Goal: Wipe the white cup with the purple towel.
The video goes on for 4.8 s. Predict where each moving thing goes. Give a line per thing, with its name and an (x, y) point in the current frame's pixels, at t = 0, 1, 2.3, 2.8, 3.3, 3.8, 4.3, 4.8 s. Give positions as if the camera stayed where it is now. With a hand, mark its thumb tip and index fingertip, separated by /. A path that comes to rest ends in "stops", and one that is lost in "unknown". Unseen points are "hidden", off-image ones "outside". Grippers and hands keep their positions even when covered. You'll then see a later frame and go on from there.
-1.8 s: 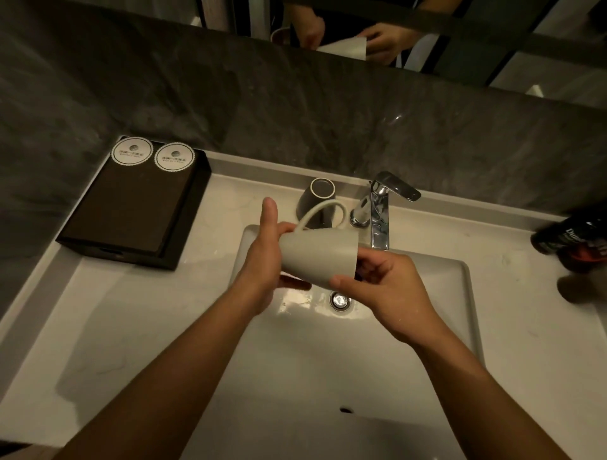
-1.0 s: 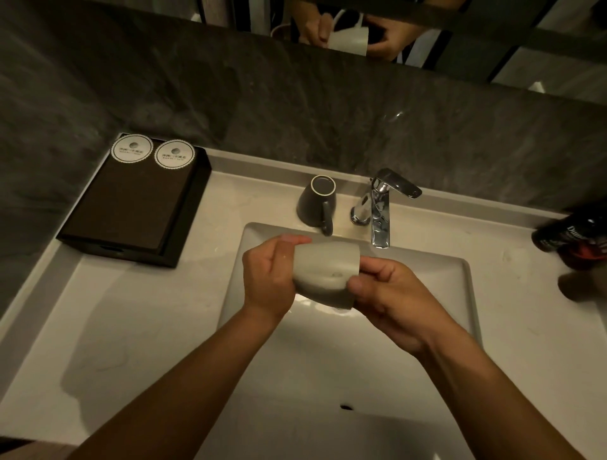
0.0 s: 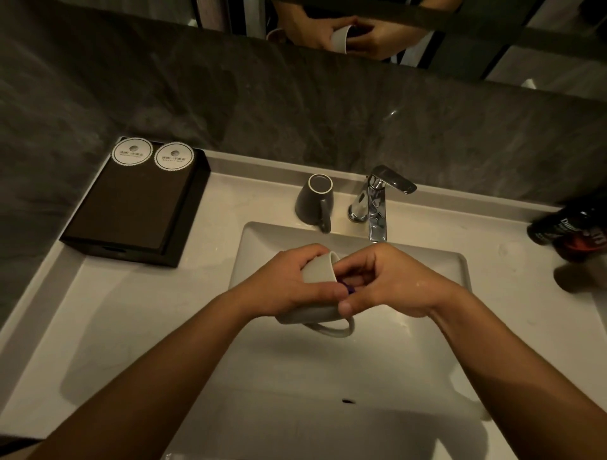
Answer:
white cup: (313, 289) (292, 253) (296, 230) (288, 235) (278, 226) (259, 233) (244, 234) (251, 192)
purple towel: (346, 287) (330, 229) (328, 231) (316, 252) (311, 261) (309, 278) (300, 264) (273, 239)
left hand: (343, 285)/(340, 262) (276, 220)/(276, 225) (309, 220)/(293, 206) (294, 235)/(266, 201) (297, 227)/(254, 197) (270, 230)/(240, 200) (248, 232)/(251, 198) (229, 250)/(208, 229)
right hand: (341, 309)/(321, 280) (351, 239)/(346, 226) (337, 233)/(340, 197) (330, 218)/(313, 224) (326, 251)/(313, 236) (308, 247)/(304, 258) (286, 232)/(282, 236) (277, 213)/(278, 218)

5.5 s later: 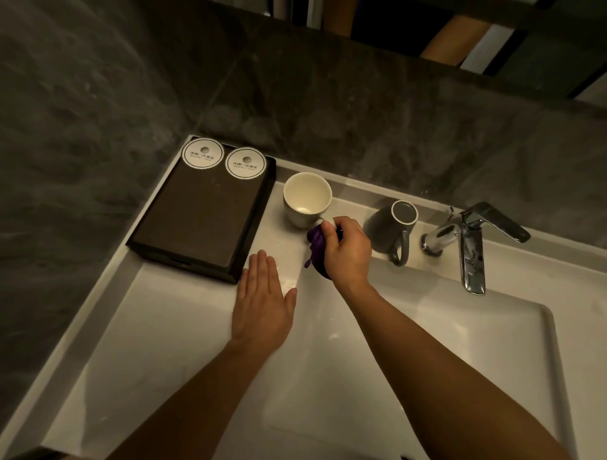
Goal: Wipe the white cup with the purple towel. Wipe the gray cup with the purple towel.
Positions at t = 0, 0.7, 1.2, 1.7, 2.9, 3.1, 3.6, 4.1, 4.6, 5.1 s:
gray cup: (392, 228) (392, 228) (397, 224) (381, 269) (399, 300) (399, 299) (419, 300) (416, 285) (417, 284) (400, 283)
purple towel: (319, 249) (397, 342) (429, 351) (453, 313) (406, 264) (407, 262) (433, 257) (433, 284) (460, 265) (427, 283)
left hand: (291, 287)/(265, 256) (394, 258)/(382, 249) (407, 245)/(407, 247) (362, 262)/(372, 277) (379, 274)/(386, 300) (383, 272)/(398, 300) (396, 275)/(411, 306) (376, 274)/(382, 307) (364, 269)/(380, 282) (390, 273)/(379, 260)
right hand: (328, 220)/(328, 226) (422, 313)/(411, 327) (456, 324)/(433, 338) (465, 300)/(459, 292) (418, 246)/(410, 217) (416, 241)/(396, 237) (433, 228)/(410, 243) (426, 249)/(407, 252) (468, 242)/(458, 242) (436, 272)/(438, 240)

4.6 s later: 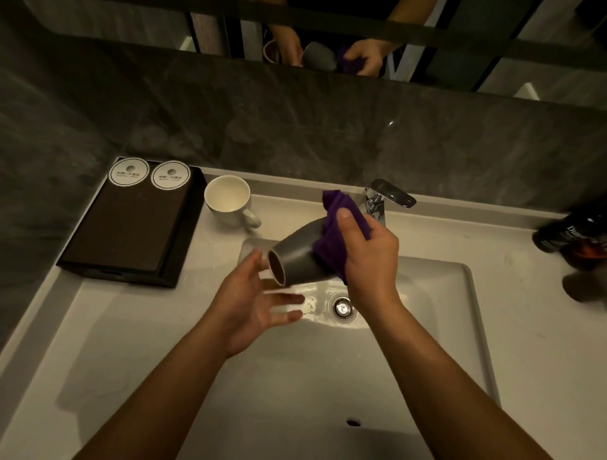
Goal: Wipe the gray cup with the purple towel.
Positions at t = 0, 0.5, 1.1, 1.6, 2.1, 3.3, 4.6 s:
gray cup: (305, 254) (293, 256) (298, 277) (291, 254) (277, 249) (283, 248) (303, 259)
purple towel: (338, 232) (314, 252) (326, 250) (313, 246) (335, 259) (325, 245) (320, 243)
left hand: (265, 250)/(288, 261) (283, 249)/(276, 240) (282, 235)/(323, 263) (269, 222)/(288, 227) (264, 221)/(247, 214) (301, 236)/(264, 216) (330, 280)/(297, 224)
right hand: (338, 211)/(335, 213) (312, 240)/(324, 215) (316, 235)/(315, 222) (318, 237)/(312, 215) (354, 226)/(331, 219) (326, 210)/(314, 226) (315, 241)/(316, 247)

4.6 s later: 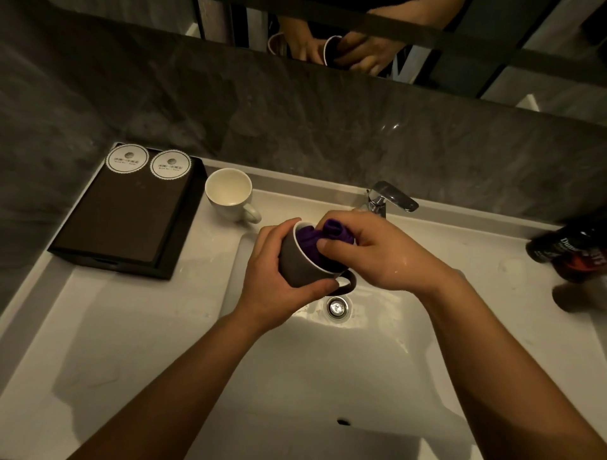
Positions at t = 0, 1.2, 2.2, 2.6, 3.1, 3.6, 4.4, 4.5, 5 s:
gray cup: (305, 258) (307, 272) (304, 277) (301, 272) (306, 277) (313, 275) (302, 277) (304, 277) (300, 283)
purple towel: (324, 243) (336, 265) (352, 271) (351, 286) (353, 276) (358, 275) (344, 276) (349, 270) (350, 287)
left hand: (333, 280)/(301, 222) (334, 299)/(309, 233) (299, 264)/(288, 250) (268, 223)/(296, 248) (267, 229)/(292, 253) (289, 248)/(306, 242) (291, 246)/(294, 252) (293, 257)/(291, 249) (290, 240)/(298, 255)
right hand: (319, 240)/(320, 247) (313, 277)/(313, 253) (330, 268)/(330, 270) (323, 287)/(330, 282) (331, 271)/(329, 277) (336, 271)/(338, 271) (331, 273)/(319, 273) (334, 268)/(321, 268) (333, 291)/(319, 270)

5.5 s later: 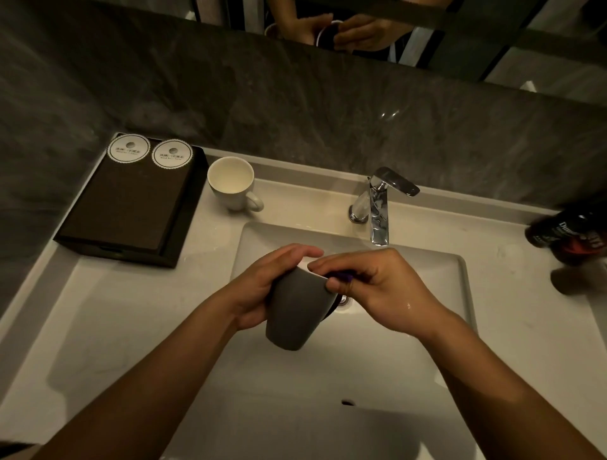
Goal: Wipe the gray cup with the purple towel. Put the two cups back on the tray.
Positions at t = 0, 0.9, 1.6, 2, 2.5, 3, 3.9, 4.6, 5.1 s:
gray cup: (301, 304) (304, 292) (287, 253) (283, 259) (285, 246) (262, 240) (256, 240) (201, 179) (125, 127)
purple towel: (343, 278) (324, 274) (336, 242) (294, 231) (310, 239) (316, 277) (308, 202) stops
left hand: (308, 251)/(317, 257) (330, 308)/(325, 259) (265, 213)/(287, 225) (273, 211)/(292, 220) (266, 209)/(286, 214) (246, 200)/(258, 204) (242, 214)/(268, 208) (141, 284)/(94, 268) (138, 283)/(94, 266)
right hand: (329, 281)/(312, 264) (321, 265)/(311, 268) (355, 194)/(371, 204) (294, 247)/(297, 204) (316, 223)/(321, 190) (308, 249)/(297, 230) (292, 225)/(284, 228) (226, 201)/(229, 206) (140, 141)/(149, 154)

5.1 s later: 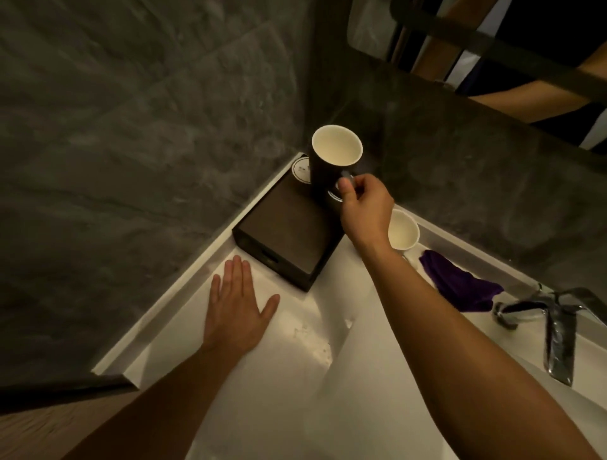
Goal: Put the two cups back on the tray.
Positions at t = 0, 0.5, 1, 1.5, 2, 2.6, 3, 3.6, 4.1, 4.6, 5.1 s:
white cup: (402, 232) (402, 232) (402, 232) (402, 232) (394, 236) (384, 180) (360, 164) stops
gray cup: (333, 159) (315, 143) (312, 148) stops
left hand: (275, 293)/(243, 260) (274, 292)/(242, 261) (274, 292)/(243, 260) (275, 292)/(242, 260) (275, 292)/(243, 259) (275, 292)/(243, 259) (274, 292)/(243, 259) (274, 292)/(242, 260) (274, 294)/(244, 260) (258, 298)/(242, 258) (259, 298)/(243, 259)
right hand: (344, 177)/(345, 190) (324, 158)/(326, 170) (314, 162)/(319, 173) (410, 246)/(423, 242) (402, 260)/(401, 267) (388, 210)/(387, 217) (362, 184)/(358, 194) (354, 185)/(352, 194) (318, 183)/(327, 176) (306, 175)/(308, 172) (294, 172)/(299, 169)

